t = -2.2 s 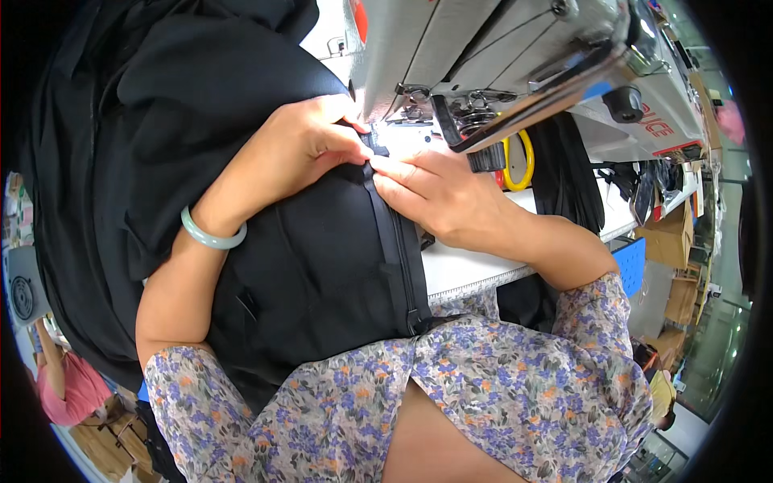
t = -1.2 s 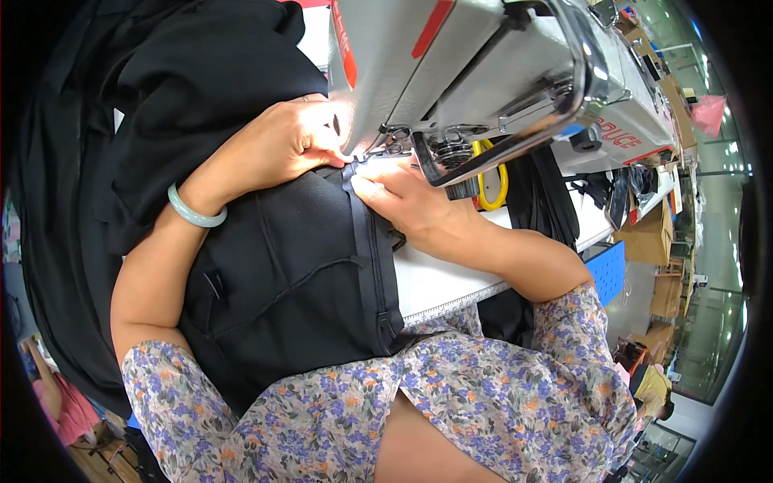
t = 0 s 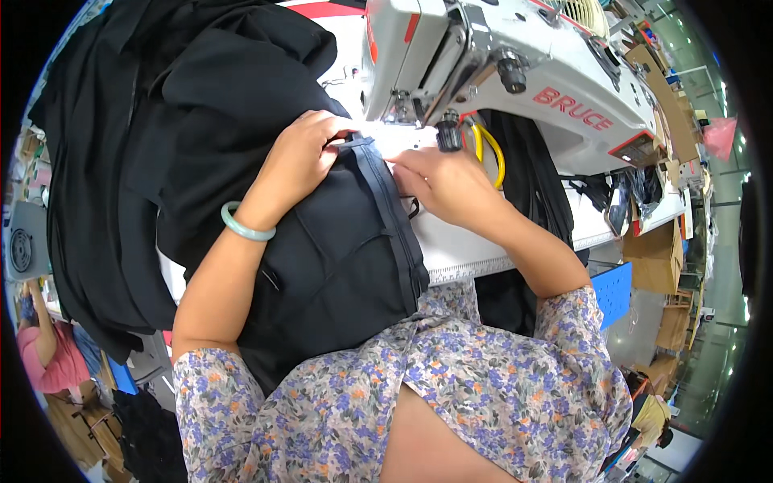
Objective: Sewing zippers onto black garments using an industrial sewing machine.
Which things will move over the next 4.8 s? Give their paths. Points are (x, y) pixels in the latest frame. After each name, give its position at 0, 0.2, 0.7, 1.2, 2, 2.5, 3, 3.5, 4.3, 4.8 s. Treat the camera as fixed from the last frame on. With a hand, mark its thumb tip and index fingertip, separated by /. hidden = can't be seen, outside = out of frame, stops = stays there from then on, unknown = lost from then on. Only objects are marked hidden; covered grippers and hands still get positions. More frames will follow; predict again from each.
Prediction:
black garment with zipper: (314, 217) (309, 252) (315, 274) (326, 285) (336, 290) (339, 294) (338, 295) (341, 297) (325, 287) (315, 245)
left hand: (335, 148)/(349, 128) (336, 180)/(349, 158) (345, 215)/(329, 207) (358, 223)/(357, 210) (366, 225)/(370, 212) (366, 224)/(375, 211) (370, 229)/(376, 220) (372, 227)/(363, 223) (363, 215)/(368, 208) (359, 175)/(358, 165)
right hand: (403, 182)/(394, 162) (362, 232)/(381, 198) (404, 221)/(391, 212) (382, 229)/(392, 214) (400, 203)/(388, 202) (391, 191)/(383, 199) (382, 205)/(384, 206) (391, 221)/(390, 213) (378, 229)/(378, 217) (382, 225)/(367, 238)

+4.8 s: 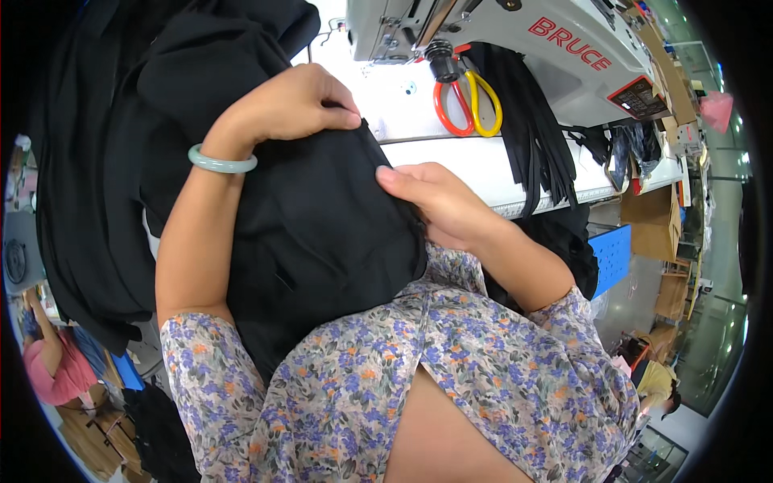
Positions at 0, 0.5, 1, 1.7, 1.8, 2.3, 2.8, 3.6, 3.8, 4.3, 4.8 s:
black garment with zipper: (308, 199) (300, 163) (300, 168) (318, 181) (317, 182) (309, 179) (301, 160) (306, 157) (305, 158) (308, 160) (283, 189)
left hand: (350, 124)/(348, 115) (347, 117)/(317, 109) (354, 113)/(337, 97) (333, 129)/(343, 118) (335, 125)/(348, 114) (353, 104)/(357, 98) (349, 93)/(353, 86) (347, 86)/(342, 79) (342, 80)/(341, 72) (331, 73)/(337, 55) (258, 102)/(255, 90)
right hand: (378, 172)/(362, 189) (383, 159)/(366, 137) (384, 162)/(372, 140) (389, 161)/(367, 135) (390, 161)/(365, 135) (397, 146)/(373, 121) (398, 134)/(371, 109) (392, 128)/(368, 102) (395, 129)/(369, 104) (393, 129)/(364, 104) (364, 156)/(344, 111)

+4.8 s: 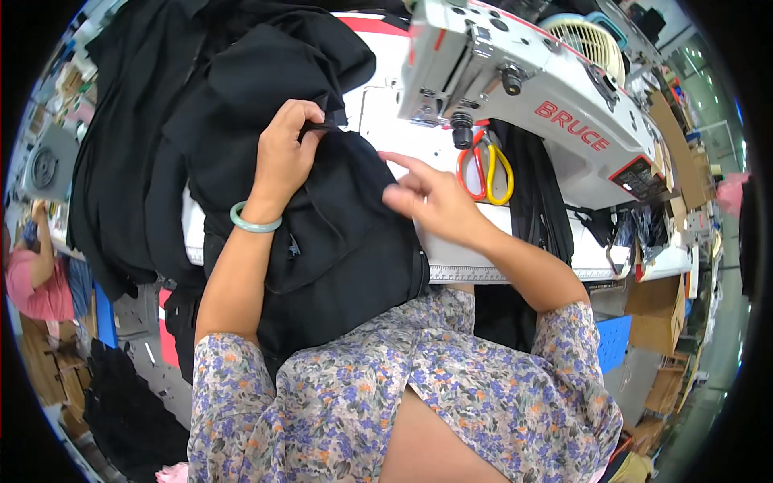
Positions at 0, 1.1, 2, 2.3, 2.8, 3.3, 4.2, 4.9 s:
black garment with zipper: (314, 205) (173, 470) (208, 336) (203, 319) (204, 349) (165, 357) stops
black garment: (127, 151) (127, 151) (127, 151) (127, 151) (127, 151) (127, 151) (201, 101) (232, 102)
right hand: (386, 198)/(380, 157) (163, 397)/(154, 394) (284, 248)/(294, 234) (294, 275)/(296, 271) (266, 300)/(274, 294) (342, 247)/(336, 237) (329, 81)/(345, 52) (281, 106)/(297, 98)

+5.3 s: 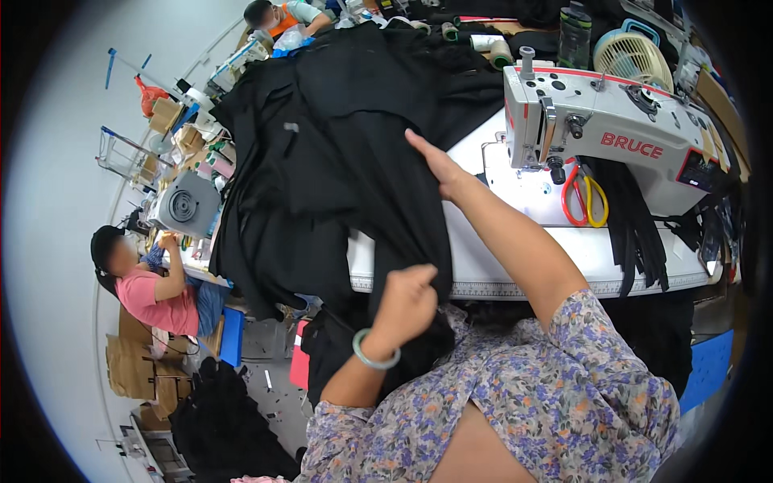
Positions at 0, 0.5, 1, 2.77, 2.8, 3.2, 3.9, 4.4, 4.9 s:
black garment: (368, 175) (382, 167) (361, 188) (421, 225) (421, 225) (427, 226) (326, 174) (334, 167) (332, 157)
left hand: (421, 290)/(419, 288) (397, 246)/(361, 231) (277, 103)/(283, 104) (416, 314)/(389, 283) (402, 313)/(374, 284) (449, 345)/(431, 308) (321, 247)/(313, 236) (306, 188)/(307, 199) (318, 178)/(316, 186)
right hand: (407, 131)/(387, 154) (399, 211)/(401, 201) (406, 286)/(423, 279) (436, 127)/(444, 124) (438, 124)/(447, 121) (464, 90)/(468, 92) (394, 164)/(399, 160) (444, 147)/(445, 140) (372, 162)/(380, 155)

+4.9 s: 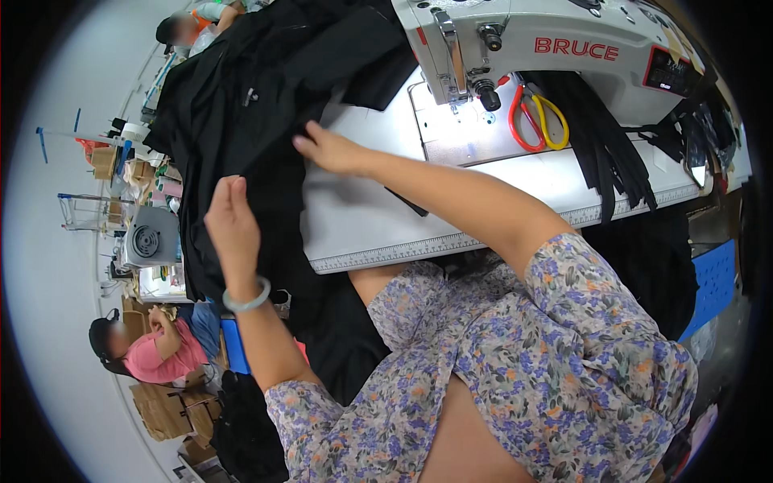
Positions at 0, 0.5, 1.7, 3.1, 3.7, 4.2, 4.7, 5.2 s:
black garment: (266, 145) (318, 183) (319, 218) (348, 212) (401, 209) (412, 211) (404, 209) (408, 200)
left hand: (237, 179)/(240, 186) (391, 247)/(370, 252) (286, 126)/(289, 124) (285, 157)/(283, 144) (414, 144)/(422, 140) (426, 167)/(429, 155) (437, 158)/(441, 152) (445, 157)/(446, 148)
right hand: (294, 141)/(305, 130) (384, 125)/(383, 105) (357, 293)/(378, 282) (389, 237)/(403, 240) (459, 219)/(459, 216) (432, 294)/(393, 319) (459, 177)/(442, 155) (461, 158)/(468, 160)

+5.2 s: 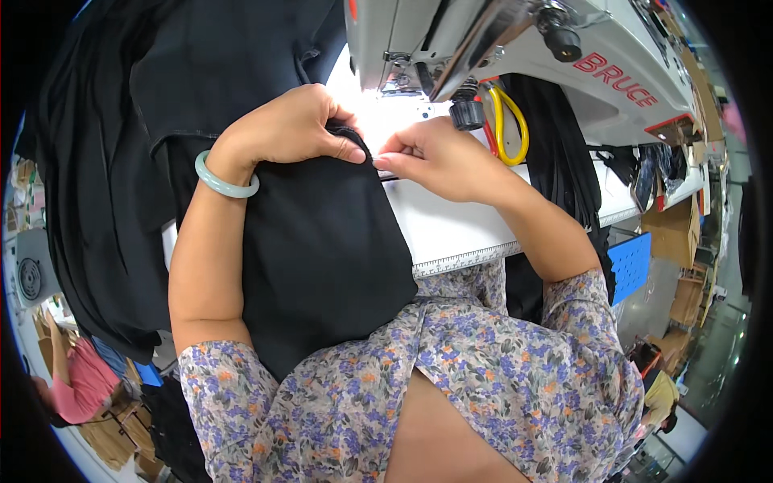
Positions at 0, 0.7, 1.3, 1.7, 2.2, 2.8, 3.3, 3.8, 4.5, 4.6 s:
black garment: (302, 217) (303, 208) (308, 190) (310, 186) (318, 188) (310, 187) (314, 184) (321, 177) (308, 278) (307, 280)
left hand: (356, 158)/(357, 140) (360, 143)/(347, 125) (344, 114)/(349, 88) (347, 80)/(374, 72) (355, 72)/(373, 57) (352, 72)/(351, 59) (358, 69)/(357, 57) (346, 75)/(346, 60) (346, 200)/(320, 216) (355, 232)/(323, 224)
right hand: (379, 162)/(387, 160) (397, 191)/(373, 170) (406, 184)/(389, 164) (413, 166)/(388, 144) (413, 161)/(388, 135) (407, 156)/(383, 135) (405, 157)/(381, 134) (405, 140)/(383, 127) (493, 130)/(499, 107) (491, 132)/(499, 107)

